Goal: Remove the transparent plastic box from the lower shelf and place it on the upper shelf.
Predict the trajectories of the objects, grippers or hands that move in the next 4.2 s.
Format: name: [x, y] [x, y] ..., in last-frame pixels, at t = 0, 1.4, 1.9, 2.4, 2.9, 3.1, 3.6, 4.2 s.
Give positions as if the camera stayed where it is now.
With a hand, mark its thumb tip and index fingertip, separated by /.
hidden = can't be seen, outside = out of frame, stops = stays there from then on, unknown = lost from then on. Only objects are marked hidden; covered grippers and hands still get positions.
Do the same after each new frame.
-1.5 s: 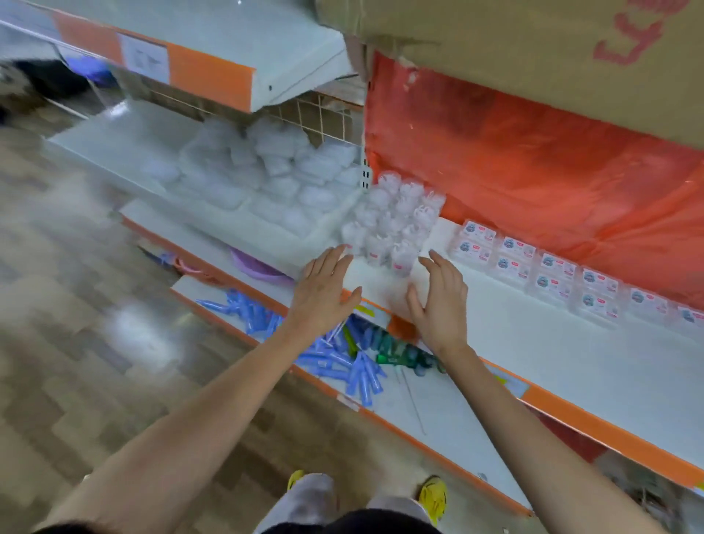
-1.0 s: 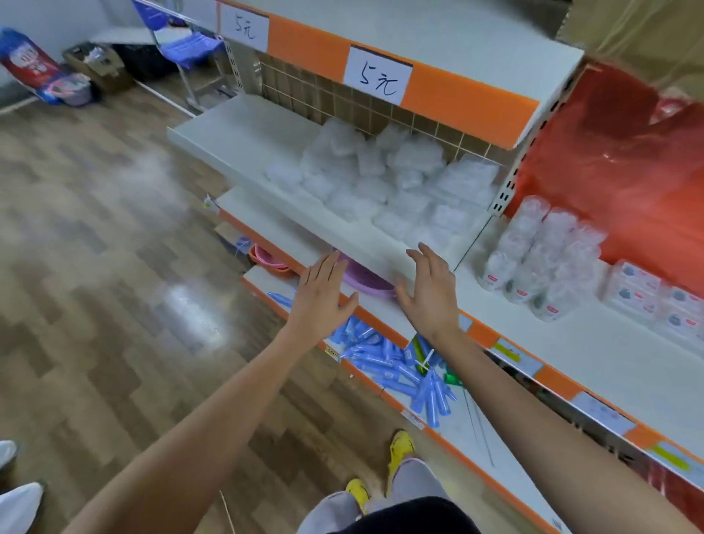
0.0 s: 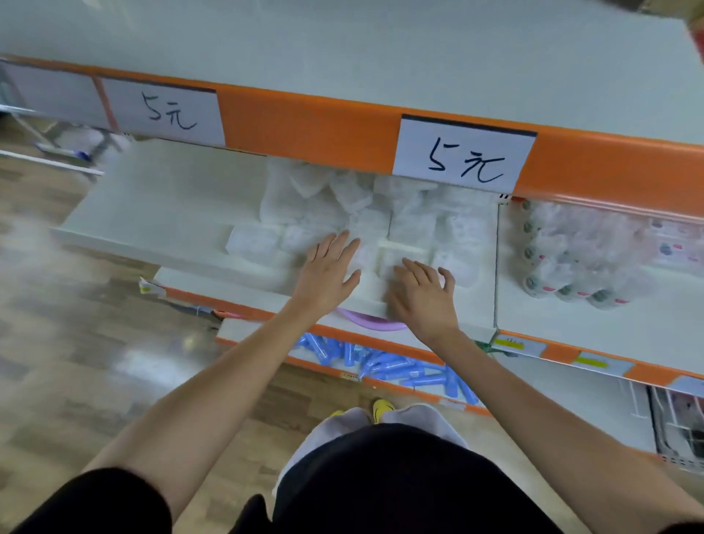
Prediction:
transparent plastic box with label: [398, 264] [562, 317] outside outside outside outside outside outside
transparent plastic box with label: [359, 257] [500, 313] [671, 358] outside outside outside hidden hidden
left hand: [357, 269]/[353, 239] [503, 335]/[494, 292] [675, 386]/[661, 334] outside outside outside outside outside
right hand: [398, 296]/[401, 273] [555, 339]/[577, 312] outside outside outside outside outside outside

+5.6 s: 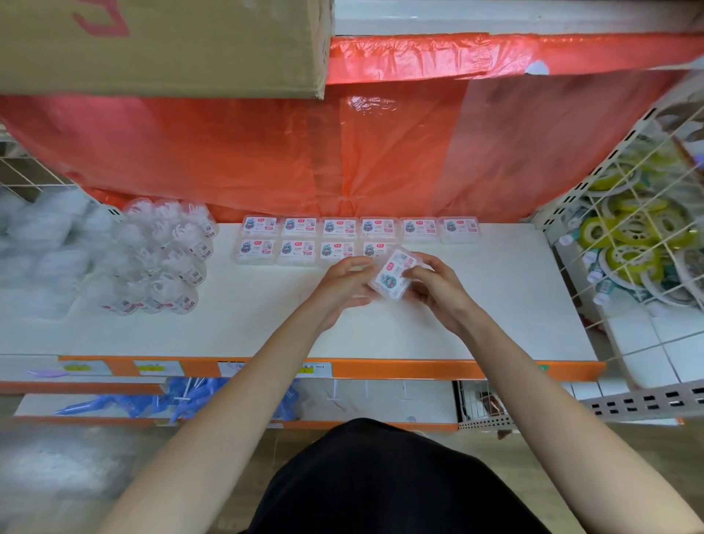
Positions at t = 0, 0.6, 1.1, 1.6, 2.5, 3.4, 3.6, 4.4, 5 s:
transparent plastic box with label: [394, 274] [404, 276] [429, 270] [424, 257] stops
transparent plastic box with label: hidden hidden [319, 300] [319, 300] [319, 300] [325, 299] [341, 304] [379, 293] [378, 302]
left hand: [379, 269]/[375, 262] [377, 269]/[379, 256] [402, 325]/[393, 305] [402, 324]/[394, 302] [400, 327]/[393, 306] [327, 320]/[310, 280] [340, 322]/[331, 287] [348, 269]/[363, 298] [363, 294]/[370, 271]
right hand: [404, 273]/[404, 259] [401, 293]/[413, 258] [430, 289]/[442, 261] [423, 286]/[431, 262] [415, 287]/[426, 258] [416, 293]/[414, 285] [388, 295]/[386, 291] [392, 302]/[396, 277] [390, 284]/[388, 281]

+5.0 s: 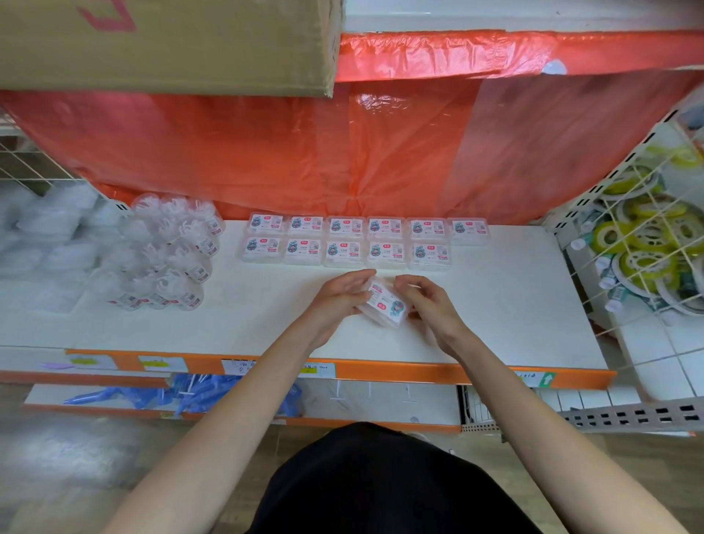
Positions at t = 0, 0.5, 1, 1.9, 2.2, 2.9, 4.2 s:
transparent plastic box with label: [384, 304] [397, 291] [406, 300] [475, 284] [479, 264] [471, 256] hidden
left hand: [369, 295]/[376, 272] [379, 291]/[375, 280] [386, 282]/[396, 280] [423, 320]/[408, 295] [422, 320]/[408, 294] [422, 320]/[407, 294] [32, 402]/[29, 369]
right hand: [397, 286]/[394, 282] [402, 294]/[409, 278] [404, 317]/[415, 279] [468, 313]/[473, 289] [468, 294]/[477, 269] [452, 290]/[469, 258] [77, 362]/[90, 323]

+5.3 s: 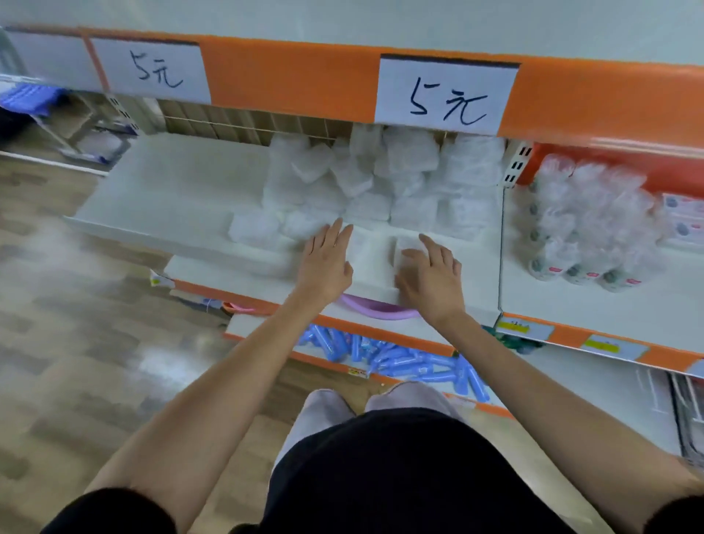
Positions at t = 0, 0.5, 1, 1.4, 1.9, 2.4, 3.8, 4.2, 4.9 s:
transparent plastic box with label: [352, 244] [350, 254] [391, 258] [537, 313] outside outside outside outside outside
transparent plastic box with label: [410, 253] [422, 259] [465, 266] [607, 303] outside outside outside stops
left hand: [344, 260]/[345, 221] [349, 265]/[355, 233] [390, 274]/[398, 236] [535, 334]/[537, 287] outside outside outside outside outside/[694, 280]
right hand: [402, 278]/[408, 257] [410, 269]/[420, 252] [444, 282]/[465, 259] [612, 335]/[645, 311] outside outside outside outside outside

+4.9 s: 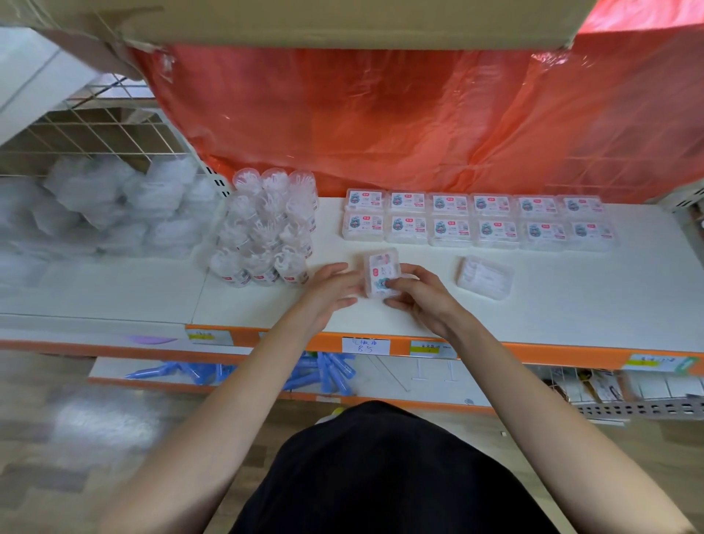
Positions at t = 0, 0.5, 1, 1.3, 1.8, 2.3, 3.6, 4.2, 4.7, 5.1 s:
transparent plastic box with label: [382, 273] [375, 287] [385, 277] [380, 276] [364, 262] [359, 255] stops
transparent plastic box with label: [485, 277] [485, 277] [485, 277] [485, 277] [485, 277] [485, 277] [476, 276] [413, 282] [402, 280] [398, 286]
left hand: [363, 275]/[351, 266] [352, 276]/[365, 265] [348, 303]/[338, 281] [346, 307]/[336, 284] [344, 308]/[335, 285] [343, 309]/[335, 288] [345, 306]/[337, 283] [389, 268]/[393, 275] [389, 275]/[388, 265] [374, 268]/[378, 276]
right hand: [386, 284]/[390, 271] [379, 308]/[383, 268] [389, 296]/[397, 269] [390, 301]/[395, 274] [375, 291]/[378, 262] [376, 285]/[374, 260] [459, 293]/[487, 263] [409, 303]/[414, 260] [422, 277]/[419, 265] [411, 301]/[408, 277]

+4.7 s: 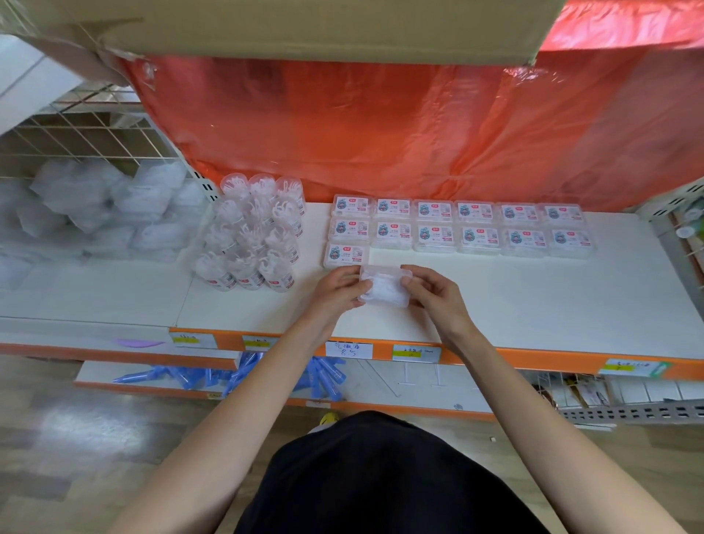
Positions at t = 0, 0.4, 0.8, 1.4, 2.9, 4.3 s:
transparent plastic box with label: [385, 285] [381, 291] [380, 292] [392, 281] [394, 269] [389, 259]
left hand: [371, 279]/[370, 270] [357, 273]/[361, 280] [361, 292]/[360, 276] [377, 287]/[376, 275] [355, 316]/[350, 291] [356, 313]/[351, 285]
right hand: [404, 282]/[401, 270] [393, 306]/[390, 282] [404, 281]/[398, 274] [394, 292]/[403, 276] [397, 297]/[402, 276] [387, 294]/[399, 264]

